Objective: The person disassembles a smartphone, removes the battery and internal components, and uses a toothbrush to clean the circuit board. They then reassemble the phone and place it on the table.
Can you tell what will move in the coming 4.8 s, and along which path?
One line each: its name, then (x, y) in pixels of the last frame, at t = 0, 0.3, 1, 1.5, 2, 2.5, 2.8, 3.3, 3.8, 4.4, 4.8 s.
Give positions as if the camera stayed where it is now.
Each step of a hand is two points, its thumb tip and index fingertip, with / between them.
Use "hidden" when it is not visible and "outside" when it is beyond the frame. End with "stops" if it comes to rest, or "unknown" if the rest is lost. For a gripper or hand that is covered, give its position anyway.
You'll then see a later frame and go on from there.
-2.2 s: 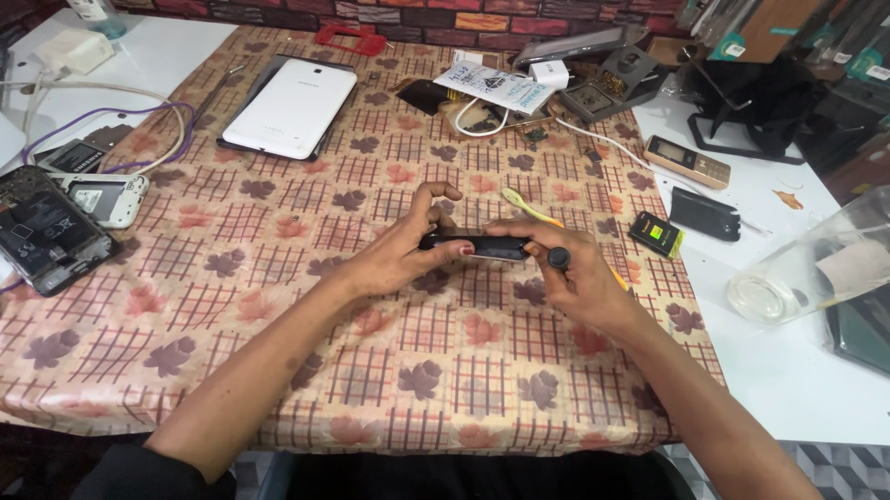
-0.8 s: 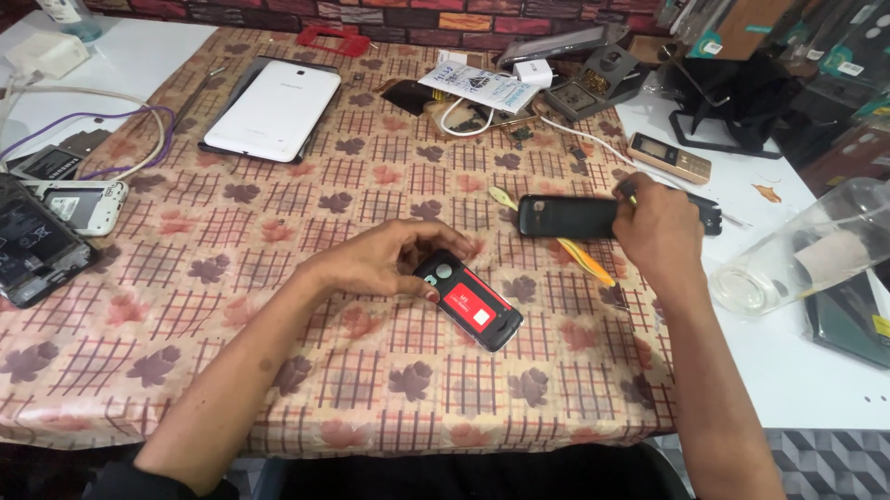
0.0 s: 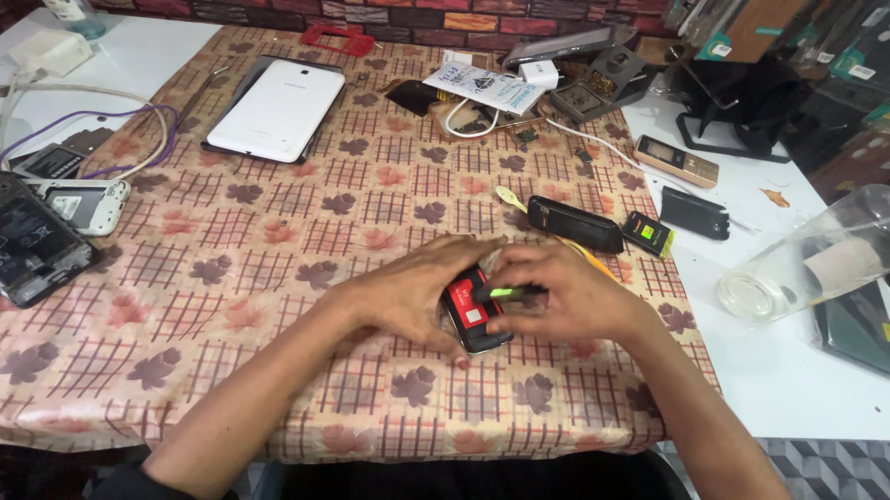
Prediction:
small phone body with circuit board: (474, 307) (472, 306) (477, 323) (477, 324) (479, 325) (480, 326) (477, 326) stops
black phone back cover: (574, 225) (574, 225) (574, 225) (574, 225) (574, 225) (574, 225) (558, 215) (564, 216) (575, 210) stops
red phone battery: (470, 301) (467, 302) (507, 261) (520, 278) stops
green and black screwdriver: (506, 293) (502, 315) (529, 226) (535, 245) (549, 242) (550, 249) stops
yellow and orange toothbrush: (567, 243) (567, 243) (567, 243) (567, 243) (567, 243) (567, 243) (567, 243) (567, 243) (553, 228) (538, 258) (537, 296)
left hand: (456, 370)/(498, 241) (451, 359)/(489, 233) (451, 363)/(499, 229) (447, 343)/(501, 240) (445, 351)/(490, 273) (448, 352)/(491, 273) (450, 353)/(491, 276) (466, 317)/(476, 290) (458, 304)/(469, 282) (454, 286)/(468, 283) (452, 285)/(472, 281)
right hand: (502, 332)/(494, 297) (496, 340)/(480, 303) (530, 232)/(533, 209) (533, 251)/(533, 229) (547, 252)/(549, 223) (575, 237)/(569, 213) (567, 245)/(562, 221) (572, 238)/(583, 213) (574, 242)/(565, 224) (559, 265)/(550, 252) (554, 299)/(544, 285)

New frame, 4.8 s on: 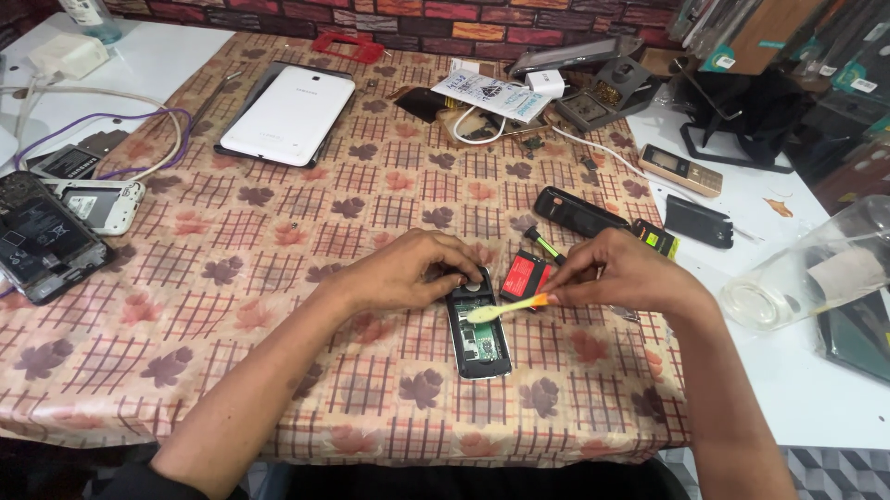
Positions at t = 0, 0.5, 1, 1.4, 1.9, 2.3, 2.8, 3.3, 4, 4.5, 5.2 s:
small phone body with circuit board: (477, 328) (479, 327) (479, 326) (478, 323) (477, 305) (476, 312) (474, 310) (473, 307) (456, 295) (460, 305) (452, 323)
yellow and orange toothbrush: (541, 300) (538, 313) (547, 332) (565, 241) (523, 260) (510, 265) (504, 269) (510, 269) (529, 274) (538, 302) (518, 280)
left hand: (457, 288)/(476, 284) (459, 290)/(477, 286) (460, 290)/(476, 285) (465, 310)/(484, 263) (458, 299)/(485, 244) (476, 331)/(487, 271) (472, 336)/(481, 273) (476, 323)/(486, 265) (437, 229)/(457, 250) (448, 235)/(467, 260) (450, 256)/(460, 273)
right hand: (558, 303)/(548, 290) (554, 316)/(543, 308) (564, 334)/(547, 324) (546, 272)/(541, 259) (507, 306)/(490, 286) (504, 304)/(486, 278) (502, 313)/(473, 271) (498, 309)/(474, 268) (538, 283)/(523, 266) (545, 304)/(532, 301) (528, 287)/(515, 273)

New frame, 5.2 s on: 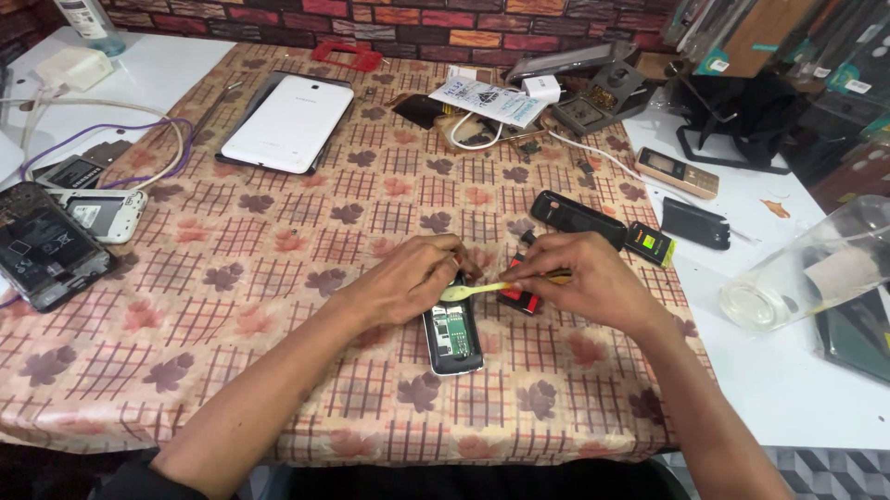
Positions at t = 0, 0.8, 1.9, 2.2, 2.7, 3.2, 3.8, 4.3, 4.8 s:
small phone body with circuit board: (451, 326) (474, 290) (487, 293) (489, 303) (489, 294) (487, 290) (468, 303) (475, 315) (479, 318)
yellow and orange toothbrush: (515, 283) (496, 254) (573, 268) stops
black inner phone frame: hidden hidden hidden hidden hidden hidden (514, 260) (562, 209) (565, 213)
left hand: (447, 260)/(458, 277) (472, 292)/(480, 240) (496, 288)/(491, 230) (500, 301)/(495, 239) (504, 297)/(499, 241) (500, 288)/(497, 233) (453, 284)/(476, 223) (465, 294)/(479, 270) (447, 300)/(465, 276)
right hand: (525, 289)/(512, 277) (495, 272)/(486, 263) (504, 315)/(496, 218) (510, 326)/(493, 221) (509, 331)/(499, 223) (501, 314)/(499, 221) (528, 263)/(509, 213) (551, 237)/(546, 201) (564, 257)/(550, 204)

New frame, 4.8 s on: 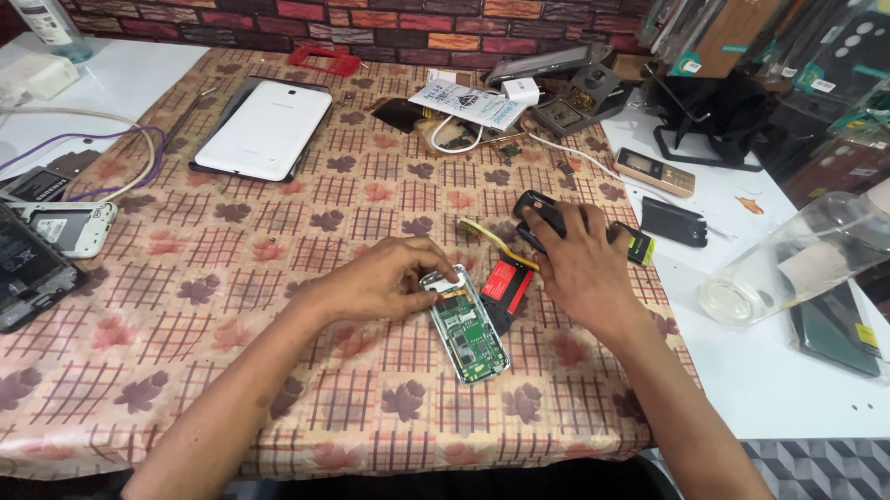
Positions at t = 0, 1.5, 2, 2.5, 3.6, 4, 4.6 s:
small phone body with circuit board: (464, 326) (457, 336) (461, 339) (463, 344) (466, 346) (470, 352) (456, 341)
yellow and orange toothbrush: (521, 258) (542, 222) (526, 296) (533, 312) (501, 303) (520, 297) (496, 292)
black inner phone frame: (545, 222) (572, 232) stops
left hand: (432, 309)/(449, 284) (430, 309)/(436, 287) (432, 343)/(463, 305) (429, 344)/(462, 309) (436, 360)/(447, 294) (442, 367)/(451, 298) (452, 383)/(464, 247)
right hand: (548, 262)/(533, 209) (558, 247)/(549, 218) (542, 302)/(524, 292) (555, 319)/(534, 308) (517, 316)/(506, 306) (541, 308)/(531, 298) (508, 302)/(497, 293)

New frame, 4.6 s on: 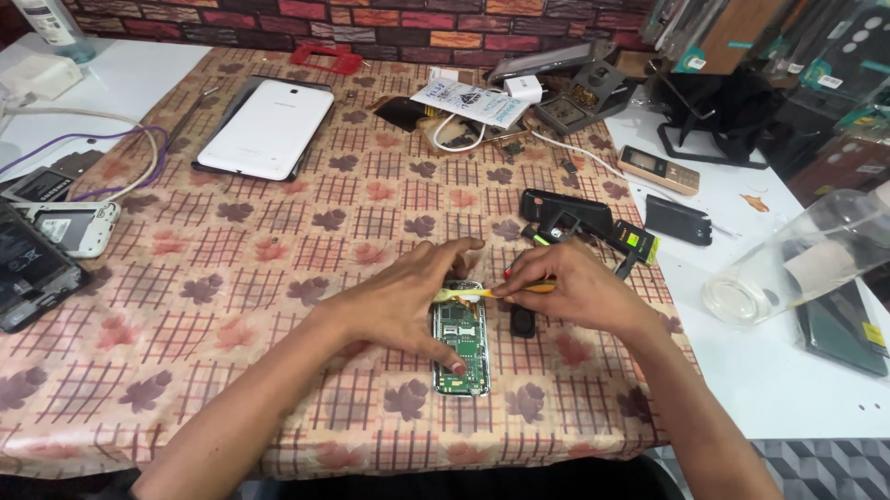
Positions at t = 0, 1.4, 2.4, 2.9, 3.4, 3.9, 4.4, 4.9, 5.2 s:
small phone body with circuit board: (460, 340) (464, 341) (464, 337) (464, 336) (464, 336) (464, 332) (465, 329) (466, 325) (464, 321)
yellow and orange toothbrush: (501, 292) (515, 292) (533, 313) (518, 310) (522, 299) (540, 314) (542, 312) (537, 330) (539, 329)
left hand: (456, 383)/(468, 247) (454, 381)/(461, 262) (438, 382)/(469, 287) (437, 383)/(468, 287) (440, 386)/(468, 282) (441, 382)/(468, 278) (447, 376)/(464, 270) stops
right hand: (513, 303)/(501, 294) (539, 305)/(528, 293) (556, 324)/(542, 311) (541, 319)/(532, 310) (549, 309)/(540, 300) (563, 321)/(548, 307) (566, 318)/(556, 310) (563, 331)/(548, 324) (567, 332)/(552, 322)

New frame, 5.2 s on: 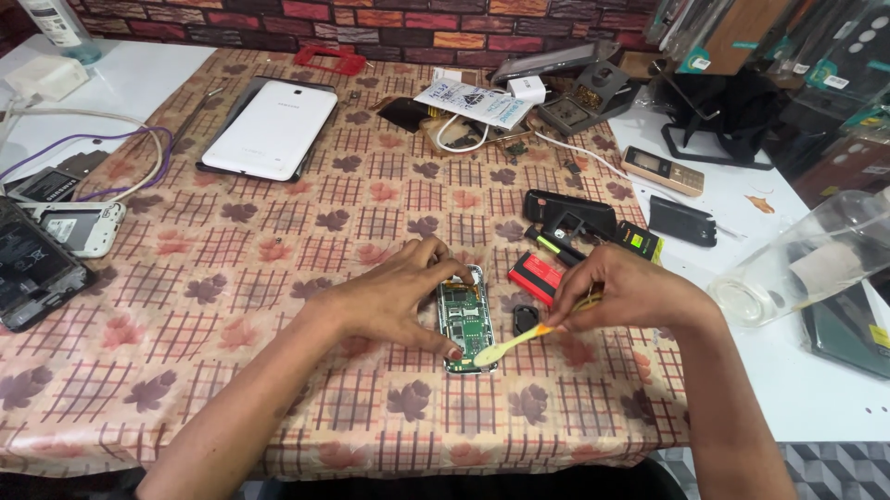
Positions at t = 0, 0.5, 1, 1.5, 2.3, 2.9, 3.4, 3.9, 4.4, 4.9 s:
yellow and orange toothbrush: (541, 329) (532, 341) (523, 327) (517, 316) (517, 315) (516, 289) (511, 314) (519, 311) (528, 306) (526, 289)
left hand: (449, 370)/(462, 273) (454, 332)/(468, 281) (459, 322)/(477, 270) (450, 305)/(469, 283) stops
right hand: (570, 332)/(554, 322) (558, 342)/(546, 338) (546, 334)/(535, 327) (536, 320)/(526, 314) (533, 314)/(518, 301) (543, 293)/(524, 289) (529, 330)/(512, 321) (536, 323)/(515, 311) (546, 311)/(534, 302) (548, 295)/(533, 282)

